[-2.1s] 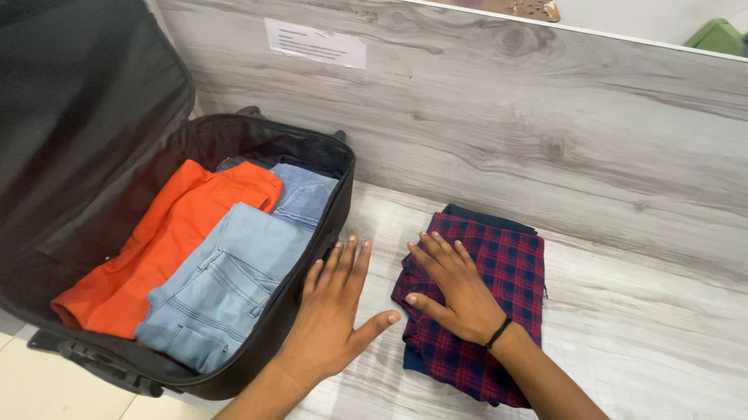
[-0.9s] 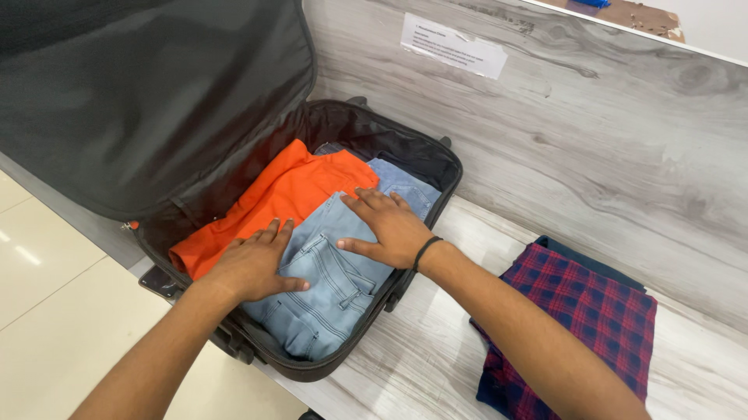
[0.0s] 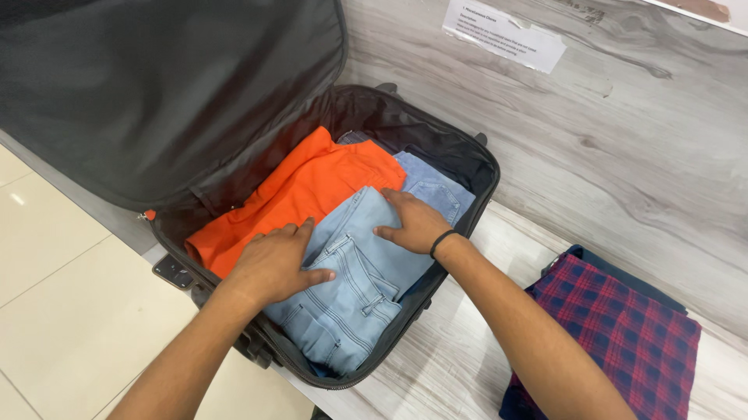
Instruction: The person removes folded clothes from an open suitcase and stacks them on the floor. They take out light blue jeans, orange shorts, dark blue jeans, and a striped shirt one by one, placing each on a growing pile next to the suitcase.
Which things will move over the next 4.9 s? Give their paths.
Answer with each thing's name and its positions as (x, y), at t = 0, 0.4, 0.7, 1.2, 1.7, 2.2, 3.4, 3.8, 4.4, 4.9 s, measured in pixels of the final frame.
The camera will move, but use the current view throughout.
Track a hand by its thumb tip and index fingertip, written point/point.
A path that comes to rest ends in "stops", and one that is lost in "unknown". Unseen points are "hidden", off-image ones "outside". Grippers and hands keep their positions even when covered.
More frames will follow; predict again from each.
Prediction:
light blue folded jeans: (347, 280) (349, 281) (348, 277) (350, 270) (347, 236) (341, 193) (519, 250) (576, 287) (633, 340) (619, 355)
left hand: (331, 279)/(306, 218) (326, 285)/(313, 245) (325, 288)/(309, 248) (328, 276)/(332, 234) (316, 245)/(319, 209) (311, 213)/(311, 178) (510, 271)/(502, 225) (578, 307)/(564, 247) (648, 345)/(633, 285) (637, 347)/(597, 285)
right hand: (374, 232)/(382, 187) (371, 231)/(384, 207) (371, 228)/(386, 205) (373, 221)/(390, 190) (386, 187)/(431, 142) (378, 213)/(378, 179) (586, 263)/(576, 229) (652, 312)/(640, 279) (722, 374)/(714, 349) (698, 386)/(687, 370)

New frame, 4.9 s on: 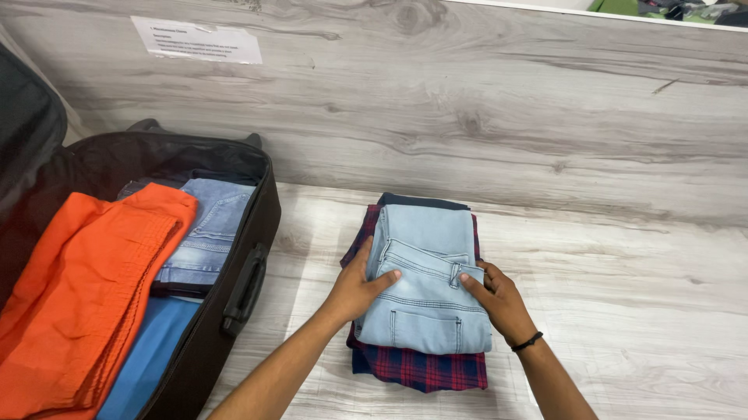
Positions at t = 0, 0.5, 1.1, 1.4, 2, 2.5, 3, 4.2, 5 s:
left hand: (403, 271)/(372, 235) (404, 286)/(383, 245) (386, 274)/(382, 240) (418, 297)/(408, 256) (432, 328)/(418, 266) (434, 322)/(419, 262) (436, 318)/(420, 262) (433, 318)/(418, 262) (430, 321)/(412, 259)
right hand: (463, 277)/(466, 267) (472, 290)/(479, 268) (456, 277)/(465, 253) (464, 279)/(472, 250) (429, 318)/(441, 264) (430, 316)/(441, 261) (430, 312)/(440, 259) (431, 311)/(439, 260) (427, 316)/(437, 262)

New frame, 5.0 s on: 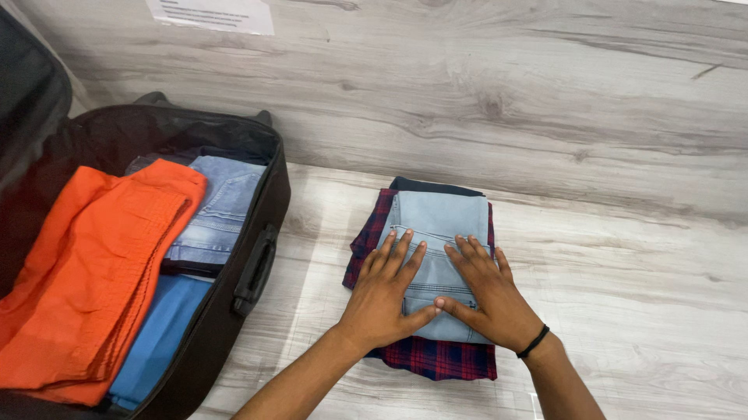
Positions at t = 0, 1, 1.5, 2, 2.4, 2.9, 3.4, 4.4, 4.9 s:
orange shorts: (93, 280) (93, 280) (93, 280) (141, 278) (147, 281) (148, 283) (145, 284) (136, 261) (155, 267)
left hand: (439, 308)/(423, 245) (235, 295)/(189, 221) (119, 262)/(68, 217) (85, 263)/(52, 231) (66, 261)/(38, 240) (37, 268)/(38, 267) (32, 261)/(42, 258) (32, 220)/(18, 216) (68, 259)/(52, 214)
right hand: (436, 303)/(448, 250) (243, 346)/(243, 265) (152, 333)/(157, 254) (127, 269)/(170, 231) (140, 237)/(188, 205) (141, 246)/(179, 200) (132, 256)/(137, 212) (116, 230)/(123, 198) (148, 256)/(167, 201)

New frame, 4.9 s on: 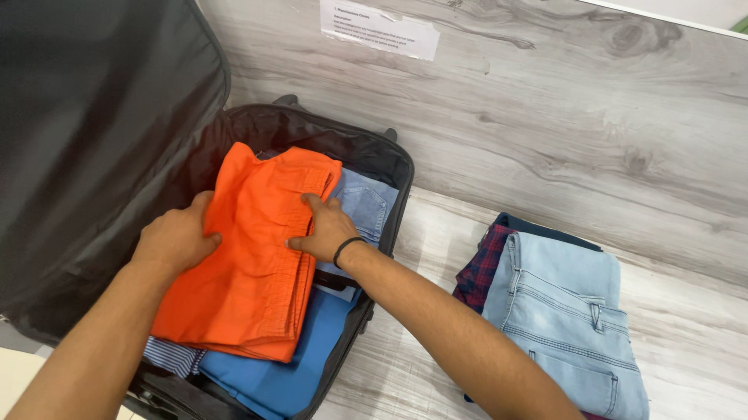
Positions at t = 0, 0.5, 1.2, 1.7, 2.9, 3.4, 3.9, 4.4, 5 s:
orange shorts: (251, 251) (241, 248) (304, 201) (487, 223) (578, 320) (561, 325) (568, 322) (557, 320) (557, 320)
left hand: (216, 238)/(206, 191) (206, 231)/(227, 191) (246, 172)/(249, 111) (435, 200)/(455, 124) (533, 286)/(524, 253) (520, 296)/(519, 264) (541, 285)/(531, 249) (574, 313)/(560, 252) (596, 346)/(571, 271)
right hand: (288, 248)/(306, 196) (284, 243)/(290, 193) (365, 197)/(379, 132) (574, 242)/(603, 163) (666, 321)/(666, 275) (639, 319)/(632, 290) (645, 297)/(661, 257) (644, 322)/(671, 278) (608, 337)/(613, 285)

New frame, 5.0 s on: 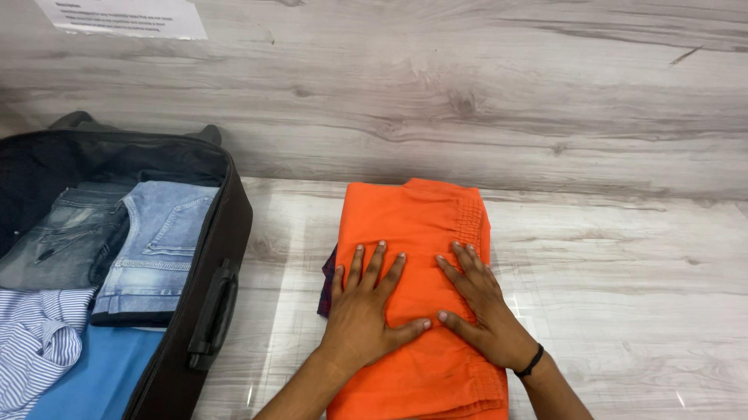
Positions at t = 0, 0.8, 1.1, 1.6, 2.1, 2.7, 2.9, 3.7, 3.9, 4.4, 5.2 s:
left hand: (429, 327)/(400, 254) (429, 329)/(399, 267) (428, 379)/(394, 298) (422, 389)/(392, 300) (423, 384)/(387, 302) (425, 362)/(414, 304) (422, 360)/(413, 305) (422, 359)/(413, 305) (421, 359)/(413, 305) (402, 373)/(391, 313) (163, 397)/(128, 323)
right hand: (438, 314)/(439, 258) (444, 313)/(443, 261) (458, 326)/(454, 288) (459, 360)/(455, 305) (461, 357)/(456, 305) (436, 349)/(432, 287) (438, 346)/(433, 286) (439, 343)/(432, 287) (438, 343)/(431, 287) (437, 349)/(434, 288) outside/(219, 361)

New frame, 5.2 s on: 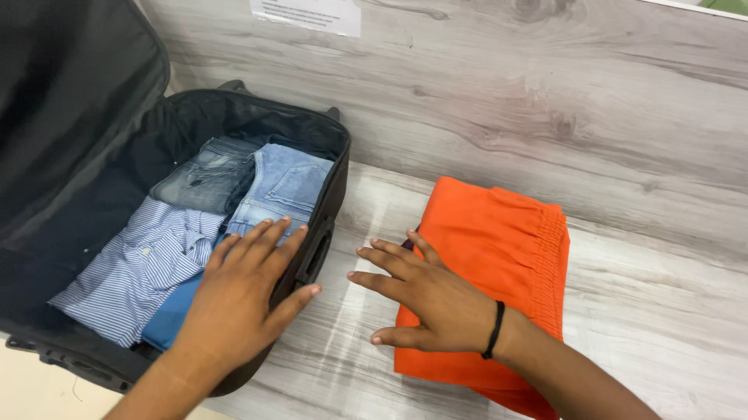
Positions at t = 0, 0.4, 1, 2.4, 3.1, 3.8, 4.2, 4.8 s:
left hand: (312, 290)/(297, 230) (235, 252)/(220, 217) (226, 250)/(214, 220) (249, 221)/(227, 232) (244, 205)/(235, 219) (245, 204)/(240, 212) (246, 205)/(236, 201) (244, 208)/(255, 181)
right hand: (373, 345)/(352, 276) (283, 322)/(263, 265) (242, 270)/(234, 229) (250, 252)/(244, 215) (241, 253)/(251, 203) (242, 254)/(251, 203) (241, 257)/(255, 194) (244, 246)/(258, 187)

